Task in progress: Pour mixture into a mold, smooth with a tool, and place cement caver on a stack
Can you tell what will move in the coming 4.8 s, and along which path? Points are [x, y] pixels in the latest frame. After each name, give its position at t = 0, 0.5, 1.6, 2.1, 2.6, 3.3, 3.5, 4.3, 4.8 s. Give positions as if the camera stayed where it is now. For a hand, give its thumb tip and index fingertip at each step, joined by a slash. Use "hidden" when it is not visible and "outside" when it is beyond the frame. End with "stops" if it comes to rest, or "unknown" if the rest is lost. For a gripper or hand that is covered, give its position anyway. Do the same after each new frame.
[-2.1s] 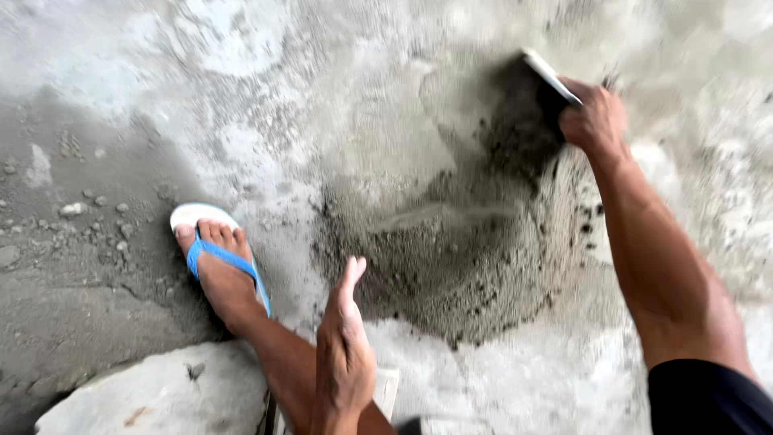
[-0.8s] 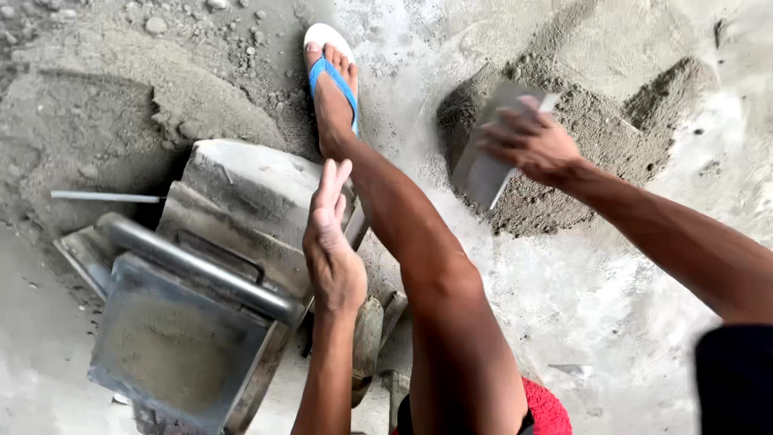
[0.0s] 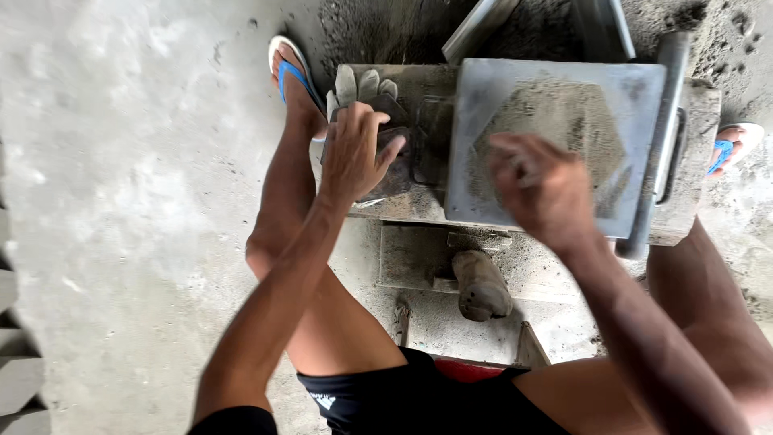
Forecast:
square metal mold with handles: [553, 146] [553, 146] [553, 146] [553, 146] [553, 146] [553, 146] [553, 146] [553, 146] [524, 156]
dark hexagonal press plate with handle: [372, 151] [365, 150] [561, 147] stops
metal pipe: [652, 145] [652, 145] [666, 146] [760, 201] [599, 232] [585, 242] [578, 224] [578, 258] [708, 162]
left hand: [403, 130]/[388, 117] [400, 162]/[375, 135] [598, 178]/[579, 142] [608, 172]/[612, 109] [546, 217]/[523, 109] [535, 218]/[514, 114] [536, 223]/[514, 115] [537, 225]/[511, 115] [433, 92]/[426, 110]
right hand: [513, 160]/[497, 143] [580, 188]/[562, 167] [685, 192]/[676, 178] [763, 184]/[747, 162] [575, 190]/[561, 213] [568, 197]/[552, 231] [574, 204]/[573, 211] [579, 237]/[554, 253] [695, 144]/[704, 167]

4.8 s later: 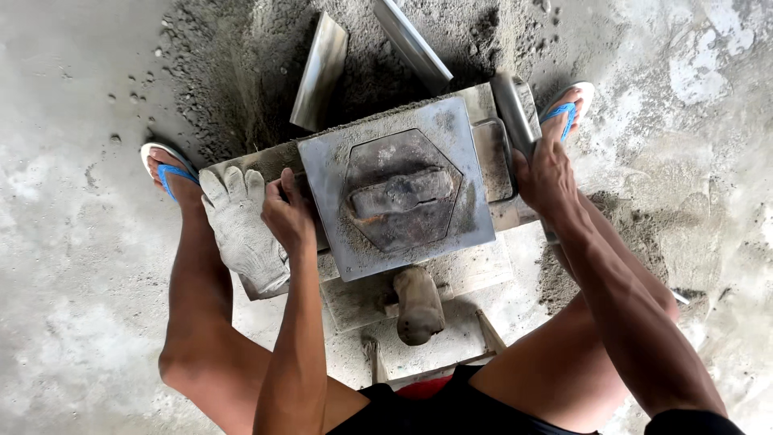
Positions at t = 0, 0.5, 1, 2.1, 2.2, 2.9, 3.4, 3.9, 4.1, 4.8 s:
square metal mold with handles: [396, 188] [410, 191] [382, 142] [416, 295] [408, 292] stops
dark hexagonal press plate with handle: [402, 192] [410, 203] [372, 135] [435, 374] [435, 374] [438, 354] [267, 262] [250, 244] stops
metal pipe: [527, 155] [522, 216] stops
hexagonal cement paver: hidden hidden hidden [428, 333] [428, 333] [428, 333] [428, 333] [428, 333] [428, 333] [372, 312]
left hand: [288, 170]/[293, 182] [298, 207]/[305, 211] [258, 130]/[265, 125] [340, 294]/[347, 302] [344, 294]/[344, 296] [445, 380]/[434, 344] [282, 283]/[257, 255] [299, 314]/[298, 290] [319, 340]/[343, 307] [219, 350]/[284, 314]
right hand: [514, 141]/[533, 153] [498, 134]/[489, 139] [477, 86]/[486, 112] [490, 267]/[471, 274] [491, 269]/[483, 266] [458, 378]/[442, 358] [287, 271]/[261, 266] [392, 297]/[380, 300] [508, 296]/[490, 280] [437, 225]/[400, 231]

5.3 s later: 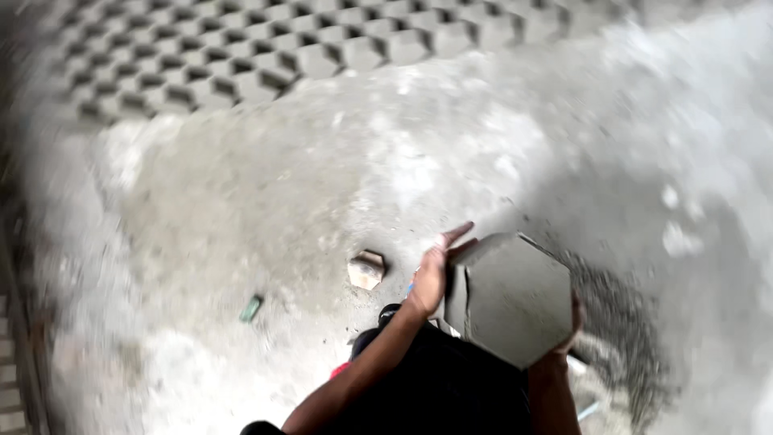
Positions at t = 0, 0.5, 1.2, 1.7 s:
hexagonal cement paver: [512, 300] [347, 101] [283, 45] [310, 79]
left hand: [444, 239]/[473, 225] [258, 104]/[284, 85] [254, 56]/[264, 61] [285, 79]/[295, 90]
right hand: [559, 289]/[527, 271] [395, 58]/[380, 69] [306, 35]/[305, 40] [330, 70]/[331, 77]

